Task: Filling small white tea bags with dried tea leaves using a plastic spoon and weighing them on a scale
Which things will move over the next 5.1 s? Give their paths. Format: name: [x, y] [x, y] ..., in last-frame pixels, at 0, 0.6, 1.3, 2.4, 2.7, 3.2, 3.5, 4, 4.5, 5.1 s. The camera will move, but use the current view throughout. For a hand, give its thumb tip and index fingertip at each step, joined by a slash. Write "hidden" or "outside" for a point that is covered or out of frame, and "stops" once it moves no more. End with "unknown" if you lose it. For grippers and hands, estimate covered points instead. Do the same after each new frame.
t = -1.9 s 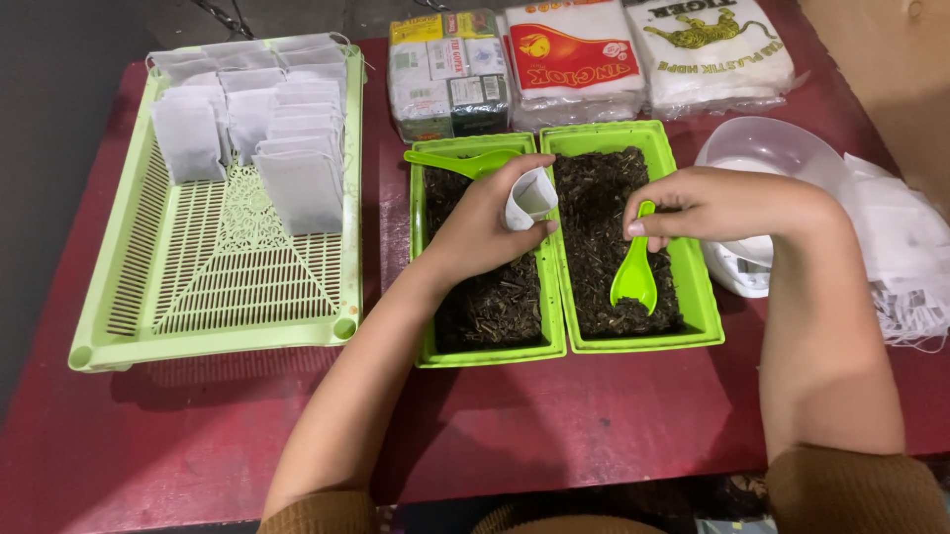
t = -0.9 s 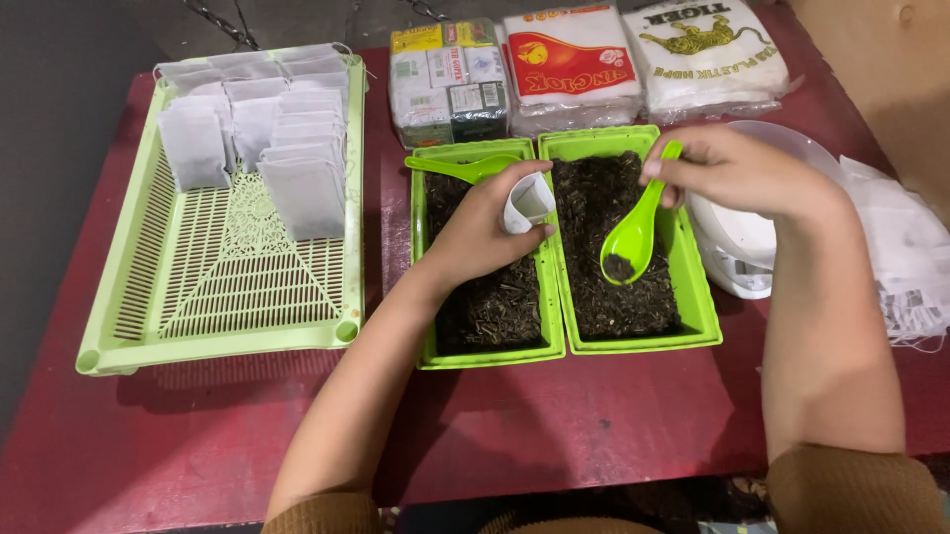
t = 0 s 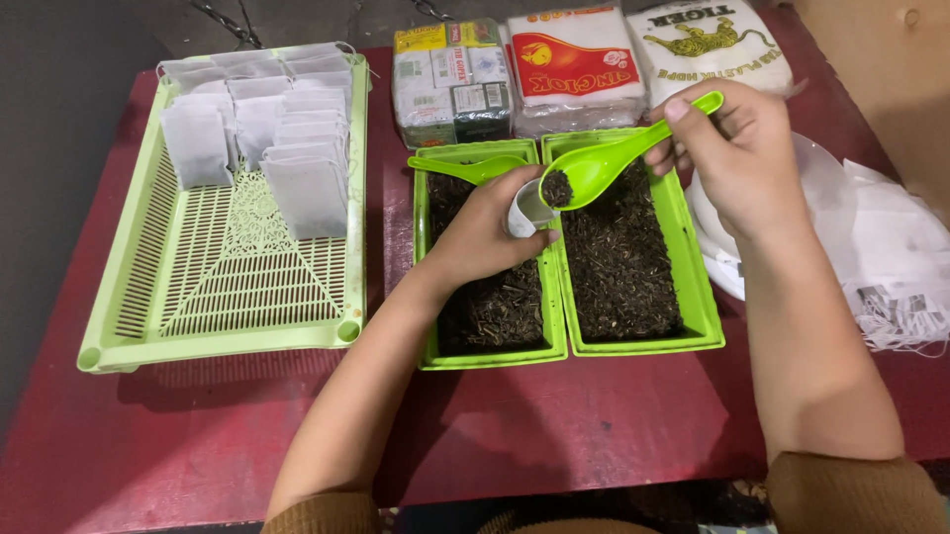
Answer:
green plastic spoon: [617, 154] [600, 156] [595, 156] [592, 153] [590, 155] [588, 152] [587, 151] [585, 153] [580, 158] [615, 240]
left hand: [553, 237]/[551, 176] [553, 234]/[557, 188] [553, 233]/[556, 187] [553, 233]/[552, 196] [554, 231]/[553, 193] [554, 232]/[553, 192] [554, 231]/[552, 193] [553, 231]/[552, 193] [555, 229]/[555, 183] [550, 228]/[551, 175]
right hand: [667, 102]/[659, 115] [647, 115]/[643, 120] [644, 124]/[638, 125] [636, 131]/[632, 127] [634, 134]/[628, 128] [631, 137]/[628, 131] [631, 139]/[628, 129] [628, 143]/[622, 133] [622, 173]/[614, 152] [627, 214]/[614, 214]

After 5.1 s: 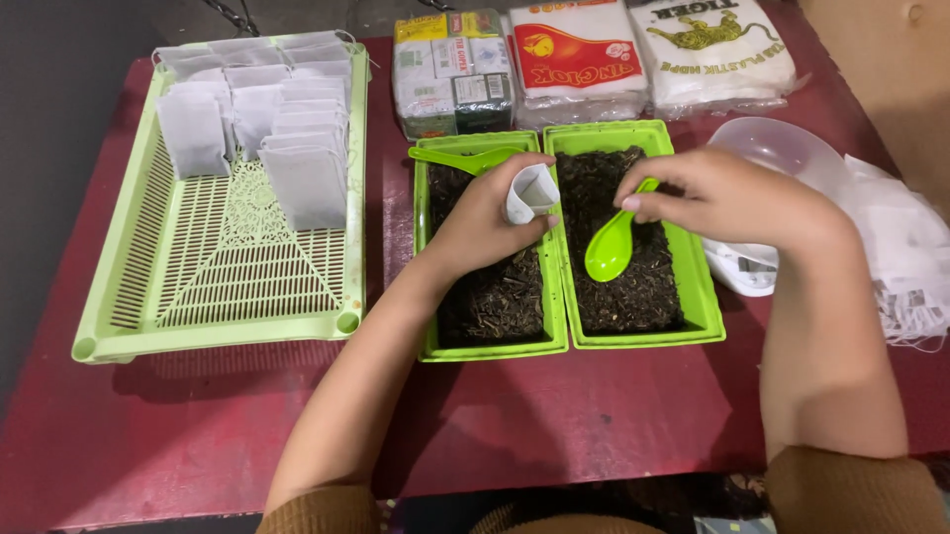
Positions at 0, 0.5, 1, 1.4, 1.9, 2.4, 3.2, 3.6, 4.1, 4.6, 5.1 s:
green plastic spoon: [617, 233] [627, 260] [647, 216] [635, 165] [608, 147] [599, 142] [592, 145] [591, 144] [591, 141] [593, 136] [635, 201]
right hand: [631, 207]/[617, 207] [626, 226]/[634, 246] [663, 157]/[668, 178] [683, 102]/[665, 121] [659, 100]/[645, 112] [653, 105]/[645, 112] [642, 123]/[633, 122] [641, 126]/[633, 123] [641, 130]/[633, 123] [647, 140]/[635, 122] [659, 157]/[656, 166]

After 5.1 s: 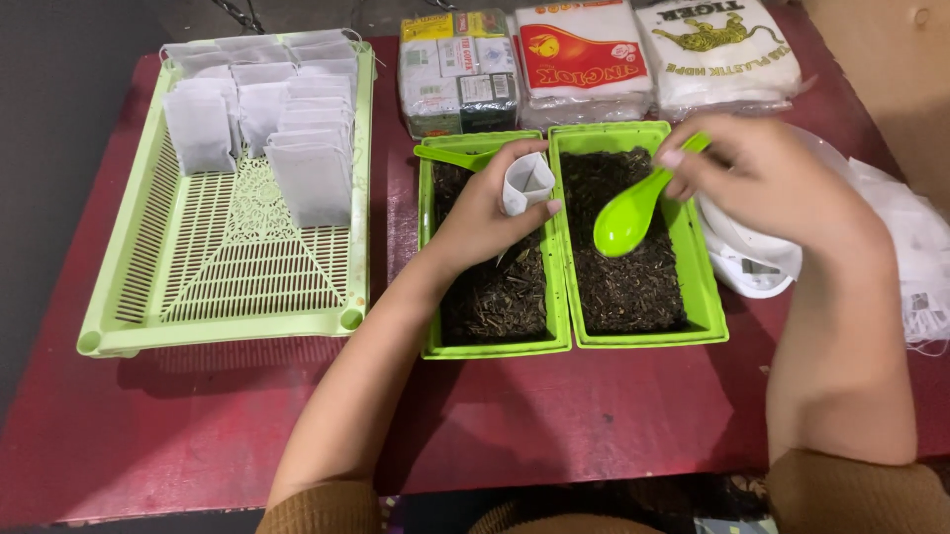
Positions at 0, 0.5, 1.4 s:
green plastic spoon: [640, 202] [616, 262] [654, 201]
right hand: [665, 158]/[662, 167] [619, 229]/[618, 247] [679, 137]/[673, 153]

